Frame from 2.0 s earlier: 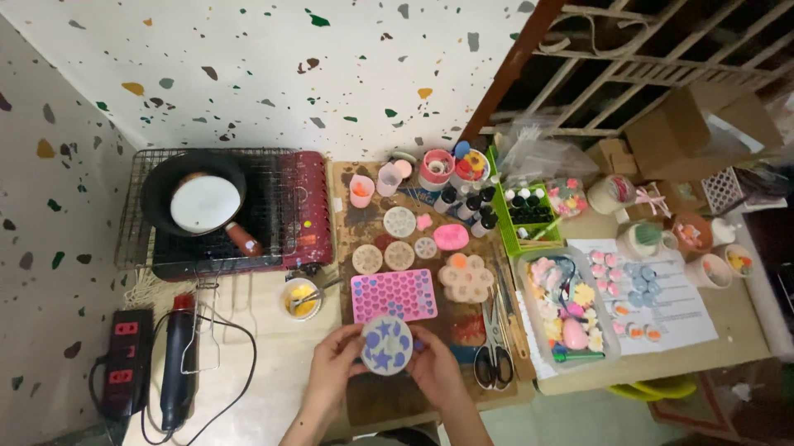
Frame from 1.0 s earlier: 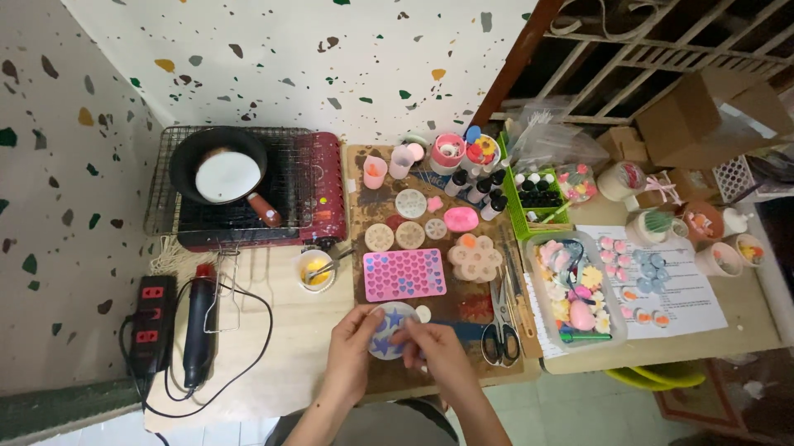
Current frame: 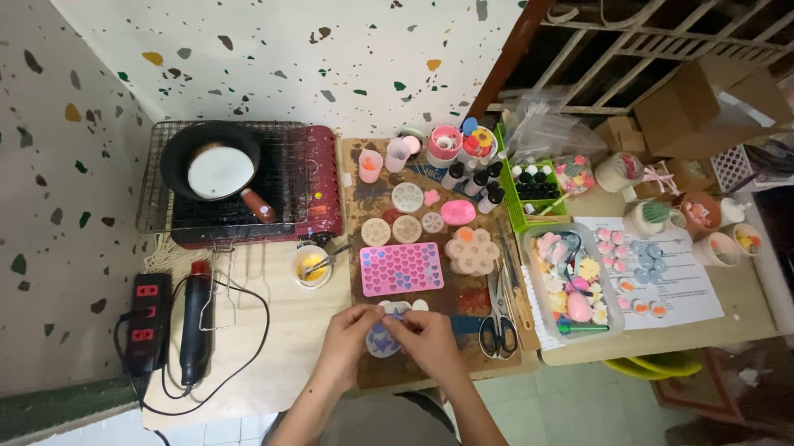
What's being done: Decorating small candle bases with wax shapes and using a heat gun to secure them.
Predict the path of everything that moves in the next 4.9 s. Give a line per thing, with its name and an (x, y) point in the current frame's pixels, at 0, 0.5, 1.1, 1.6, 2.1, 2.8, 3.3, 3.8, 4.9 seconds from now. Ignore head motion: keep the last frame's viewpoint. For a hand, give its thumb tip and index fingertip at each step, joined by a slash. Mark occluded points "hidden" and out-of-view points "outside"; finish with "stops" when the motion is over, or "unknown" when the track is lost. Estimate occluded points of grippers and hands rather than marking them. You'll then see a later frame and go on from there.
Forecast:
round white star-and-moon silicone mold: (383, 333) (362, 342) (376, 332) (390, 342) (378, 351) (384, 335) (391, 330) (387, 326) (385, 323)
left hand: (377, 312)/(385, 314) (347, 325)/(354, 326) (352, 315)/(366, 315) (390, 320)/(394, 318) (378, 326)/(374, 313) (374, 314)/(379, 313) (395, 311)/(393, 311) (396, 313)/(397, 305) (387, 310)/(386, 307)
right hand: (386, 322)/(397, 340) (437, 306)/(431, 318) (458, 295)/(458, 297) (394, 336)/(413, 341) (386, 336)/(400, 347) (447, 308)/(442, 318) (410, 323)/(412, 345) (402, 314)/(406, 342) (419, 315)/(419, 338)

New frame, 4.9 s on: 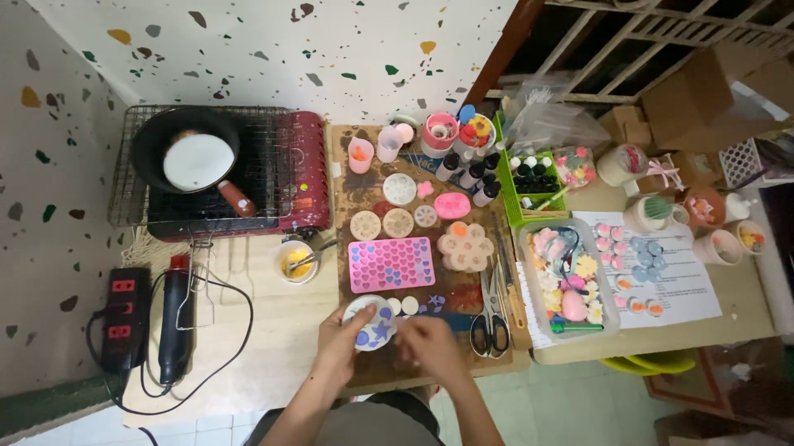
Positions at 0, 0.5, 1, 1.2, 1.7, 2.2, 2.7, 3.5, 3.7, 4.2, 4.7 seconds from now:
round white star-and-moon silicone mold: (368, 322) (366, 322) (359, 324) (364, 324) (376, 308) (375, 312) (374, 312) (376, 304) (382, 302) (383, 305) (374, 307)
small purple wax shape: hidden hidden hidden hidden hidden hidden hidden (382, 320) (388, 318) (388, 323) (416, 333)
right hand: (404, 314)/(404, 337) (385, 312)/(391, 340) (418, 306)/(416, 325) (437, 292)/(434, 315) (399, 338)/(395, 349) (386, 327)/(394, 338) (391, 327)/(396, 339) (444, 319)/(442, 319) (397, 335)/(400, 337) (373, 334)/(399, 336) (418, 332)/(418, 348)

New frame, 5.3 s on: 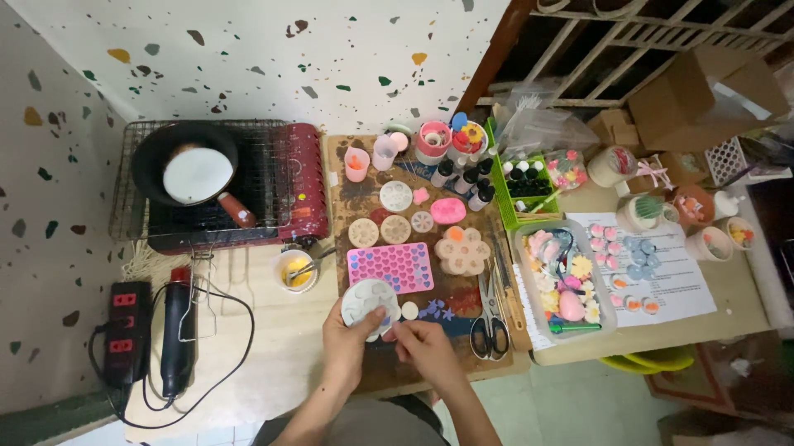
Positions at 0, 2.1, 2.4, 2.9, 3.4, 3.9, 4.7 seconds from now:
round white star-and-moon silicone mold: (370, 308) (355, 195) stops
tiny purple wax shape: (386, 321) hidden hidden (488, 309) (491, 313) (470, 319) hidden
left hand: (380, 310)/(371, 292) (435, 257)/(432, 257) (475, 314)/(472, 305) (472, 308)/(476, 303) (473, 311)/(482, 311) (457, 320)/(460, 316) (242, 347)/(250, 346)
right hand: (397, 325)/(388, 341) (466, 316)/(476, 323) (473, 326)/(481, 319) (492, 319)/(495, 314) (497, 320)/(500, 307) (478, 324)/(478, 314) (452, 322)/(459, 320)

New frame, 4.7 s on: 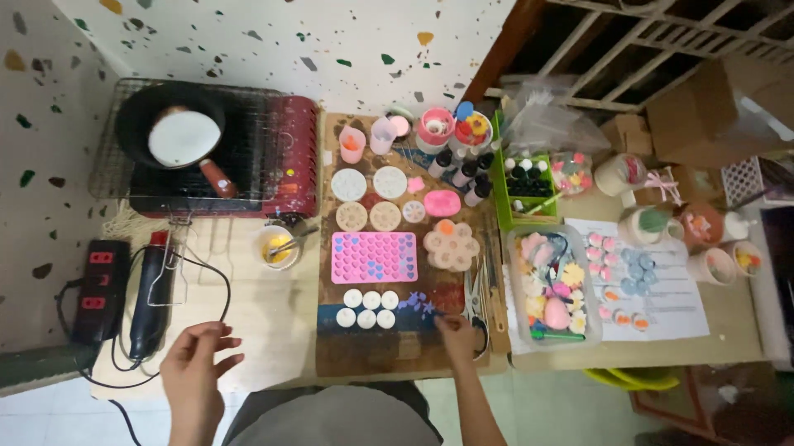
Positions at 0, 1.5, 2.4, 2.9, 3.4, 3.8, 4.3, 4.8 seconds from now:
black heat gun with red nozzle: (153, 297) (78, 379) (321, 427) (386, 427) (433, 428) (472, 397) (428, 346) (449, 365)
left hand: (213, 328)/(222, 327) (78, 378)/(52, 373) outside/(238, 409) outside/(83, 428) outside (390, 335)/(395, 339) (386, 368)/(383, 362) (395, 326)/(375, 306)
right hand: (437, 321)/(444, 319) (436, 300)/(436, 296) (321, 434)/(319, 402) (378, 412)/(375, 402) (416, 430)/(421, 392) (483, 437)/(469, 371) (428, 363)/(447, 328) (455, 381)/(466, 348)

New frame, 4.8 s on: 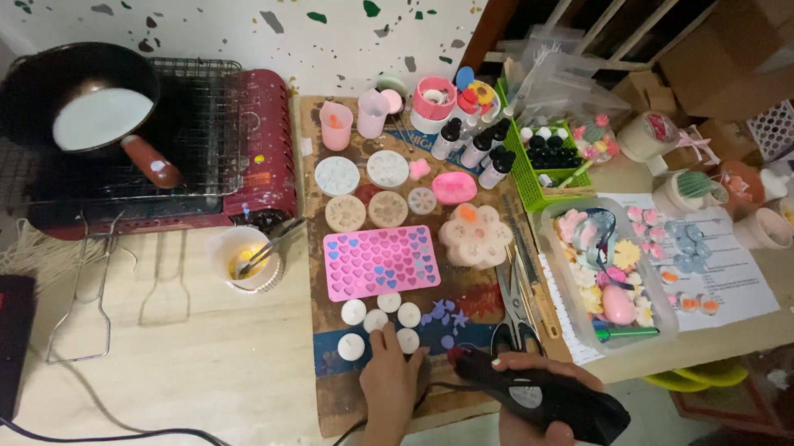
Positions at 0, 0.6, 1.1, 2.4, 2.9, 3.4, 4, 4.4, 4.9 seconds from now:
black heat gun with red nozzle: (541, 396) (494, 340) (484, 330) hidden (489, 325) (458, 313) (461, 314) (462, 320) (455, 326)
white tealight candle: (407, 339) (410, 341) (414, 338) (387, 324) (387, 324) (387, 324) (387, 324) (388, 330) (375, 329)
white tealight candle: (376, 322) (366, 305) stops
left hand: (424, 350)/(391, 324) (415, 357)/(399, 306) (423, 351)/(402, 298) outside unknown
right hand: (567, 423)/(558, 365) (511, 355)/(511, 313) (490, 338)/(495, 300) unknown

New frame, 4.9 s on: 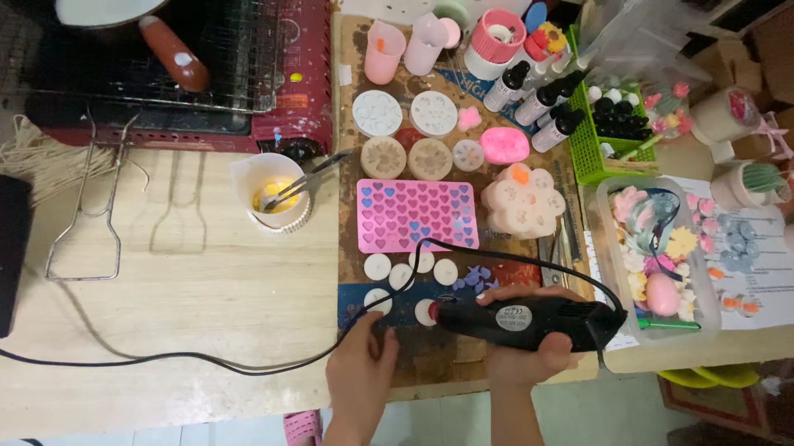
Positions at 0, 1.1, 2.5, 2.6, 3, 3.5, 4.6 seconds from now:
left hand: (391, 335)/(379, 316) (393, 285)/(399, 266) (304, 361)/(290, 386) (301, 365)/(289, 387) (302, 360)/(291, 384) (301, 362)/(292, 384) (302, 372)/(288, 394)
right hand: (561, 342)/(548, 291) (568, 341)/(547, 292) (560, 340)/(548, 287) (561, 336)/(548, 287) (551, 326)/(552, 282) (548, 324)/(546, 280) (554, 340)/(544, 290)

